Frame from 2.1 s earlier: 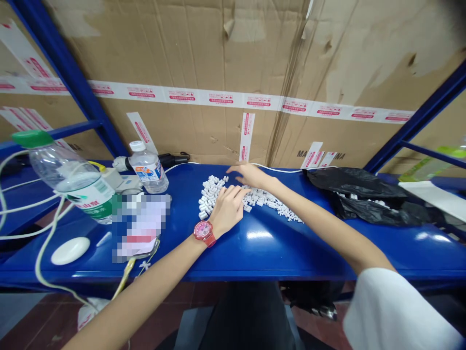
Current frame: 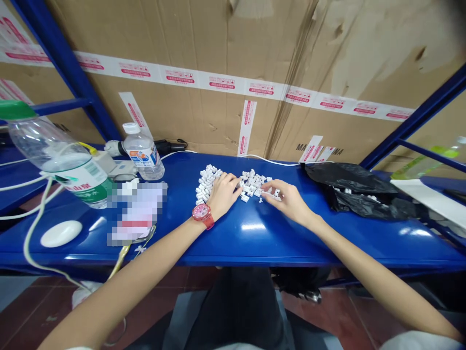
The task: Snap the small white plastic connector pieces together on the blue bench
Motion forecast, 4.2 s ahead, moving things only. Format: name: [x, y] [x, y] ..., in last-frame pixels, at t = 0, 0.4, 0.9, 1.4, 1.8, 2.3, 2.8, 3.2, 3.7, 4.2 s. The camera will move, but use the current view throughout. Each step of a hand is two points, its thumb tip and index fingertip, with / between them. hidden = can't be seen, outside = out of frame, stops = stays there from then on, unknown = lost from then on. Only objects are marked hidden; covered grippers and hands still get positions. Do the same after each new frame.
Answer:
left hand: [242, 185]/[242, 181] [245, 188]/[245, 184] [252, 194]/[242, 202] [257, 195]/[258, 190] [262, 202]/[263, 196] [257, 196]/[258, 190] [262, 201]/[260, 200] [255, 193]/[254, 183] [240, 182]/[241, 172] [248, 186]/[250, 183]
right hand: [262, 195]/[260, 192] [280, 205]/[275, 209] [220, 172]/[216, 173] [254, 193]/[255, 193] [263, 197]/[261, 198] [285, 195]/[284, 193] [259, 200]/[263, 200] [278, 189]/[279, 187] [226, 171]/[224, 170] [249, 181]/[254, 185]

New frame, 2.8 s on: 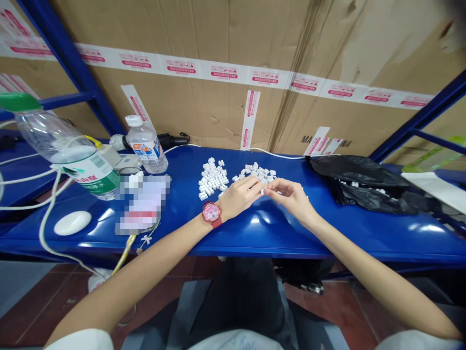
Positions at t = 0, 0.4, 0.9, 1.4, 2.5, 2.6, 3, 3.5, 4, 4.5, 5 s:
small white plastic connector: hidden hidden hidden [254, 176] [265, 188] [259, 182] hidden hidden hidden hidden hidden
small white plastic connector: hidden hidden hidden hidden hidden hidden hidden hidden [252, 177] [257, 185] [256, 186]
left hand: [266, 193]/[263, 193] [258, 186]/[257, 176] [243, 174]/[244, 165] [251, 179]/[253, 176] [262, 191]/[267, 187] [258, 186]/[261, 182] [241, 182]/[252, 180] [242, 172]/[240, 158] [253, 180]/[252, 177] [257, 188]/[254, 188] [258, 189]/[258, 185]
right hand: [262, 192]/[267, 193] [282, 182]/[283, 180] [230, 164]/[227, 163] [252, 173]/[257, 178] [275, 190]/[276, 193] [289, 192]/[289, 195] [239, 160]/[234, 158] [237, 164]/[239, 165] [254, 174]/[254, 178] [258, 186]/[260, 185] [283, 187]/[282, 186]

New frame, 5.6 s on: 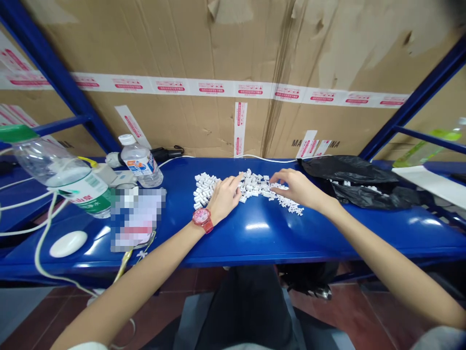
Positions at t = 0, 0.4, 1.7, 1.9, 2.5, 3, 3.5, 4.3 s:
left hand: [237, 188]/[244, 177] [238, 200]/[239, 206] [242, 185]/[245, 177] [245, 188]/[247, 181] [214, 178]/[226, 165] [210, 179]/[218, 175] [222, 187]/[222, 187] [222, 184]/[223, 183]
right hand: [272, 186]/[270, 185] [218, 177]/[212, 181] [250, 182]/[251, 181] [241, 183]/[243, 183] [249, 189]/[247, 190] [229, 190]/[226, 192] [248, 177]/[245, 180] [239, 171]/[238, 172]

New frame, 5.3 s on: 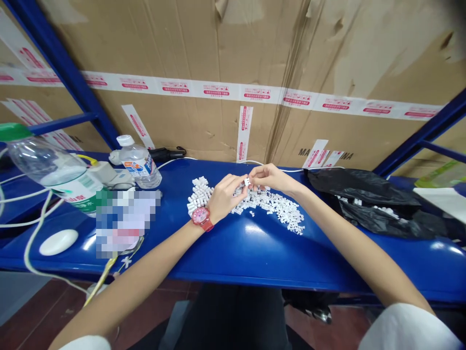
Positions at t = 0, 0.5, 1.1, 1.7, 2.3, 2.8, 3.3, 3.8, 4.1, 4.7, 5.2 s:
left hand: [245, 186]/[249, 179] [243, 186]/[247, 176] [244, 188]/[250, 180] [248, 194]/[254, 186] [214, 170]/[226, 161] [222, 171]/[226, 164] [249, 194]/[249, 191] [254, 200]/[257, 194] [249, 197]/[253, 192] [216, 168]/[221, 164] [232, 179]/[233, 174]
right hand: [245, 184]/[246, 184] [249, 186]/[251, 185] [251, 189]/[252, 188] [248, 193]/[255, 195] [248, 188]/[246, 185] [226, 191]/[227, 190] [250, 190]/[250, 192] [253, 197]/[255, 194] [264, 195]/[269, 199] [217, 208]/[207, 213] [230, 192]/[232, 190]

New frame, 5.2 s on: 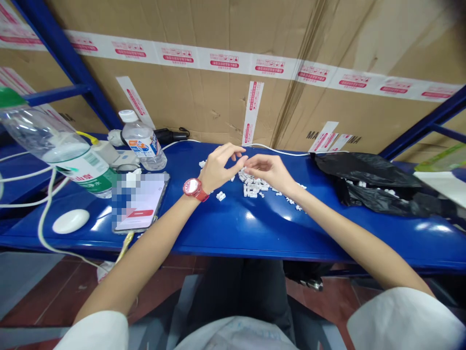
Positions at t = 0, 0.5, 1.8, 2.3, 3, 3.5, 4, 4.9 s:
left hand: [246, 158]/[246, 154] [267, 181]/[265, 175] [257, 169]/[256, 158] [251, 162]/[247, 159] [269, 185]/[269, 179] [266, 182]/[266, 174] [256, 175]/[259, 167] [216, 139]/[222, 133]
right hand: [243, 172]/[245, 170] [268, 174]/[270, 174] [286, 181]/[288, 181] [241, 185]/[242, 183] [280, 184]/[282, 185] [259, 174]/[262, 175] [263, 195]/[260, 199] [253, 175]/[254, 174]

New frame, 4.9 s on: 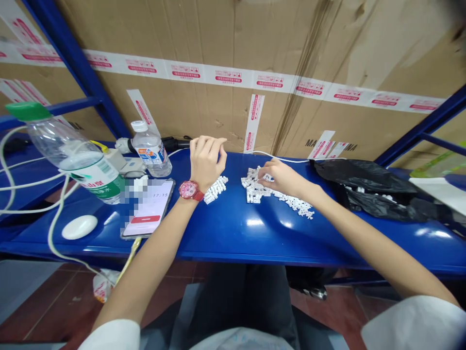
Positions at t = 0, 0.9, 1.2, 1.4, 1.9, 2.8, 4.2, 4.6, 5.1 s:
small white plastic connector: hidden hidden [262, 173] [260, 173] [260, 177] [268, 183] hidden hidden hidden
small white plastic connector: hidden hidden hidden hidden hidden hidden hidden [272, 186] [294, 231]
left hand: [222, 147]/[228, 142] [253, 173]/[250, 162] [261, 176]/[261, 172] [259, 176]/[262, 171] [260, 179]/[257, 177] [273, 189]/[266, 187] [254, 172]/[257, 168] [270, 192]/[274, 185] [270, 195]/[277, 190]
right hand: [256, 181]/[257, 180] [247, 162]/[249, 166] [262, 167]/[264, 173] [262, 170]/[263, 174] [260, 178]/[262, 180] [268, 186]/[271, 189] [240, 170]/[238, 168] [270, 188]/[271, 192] [268, 191]/[272, 195]

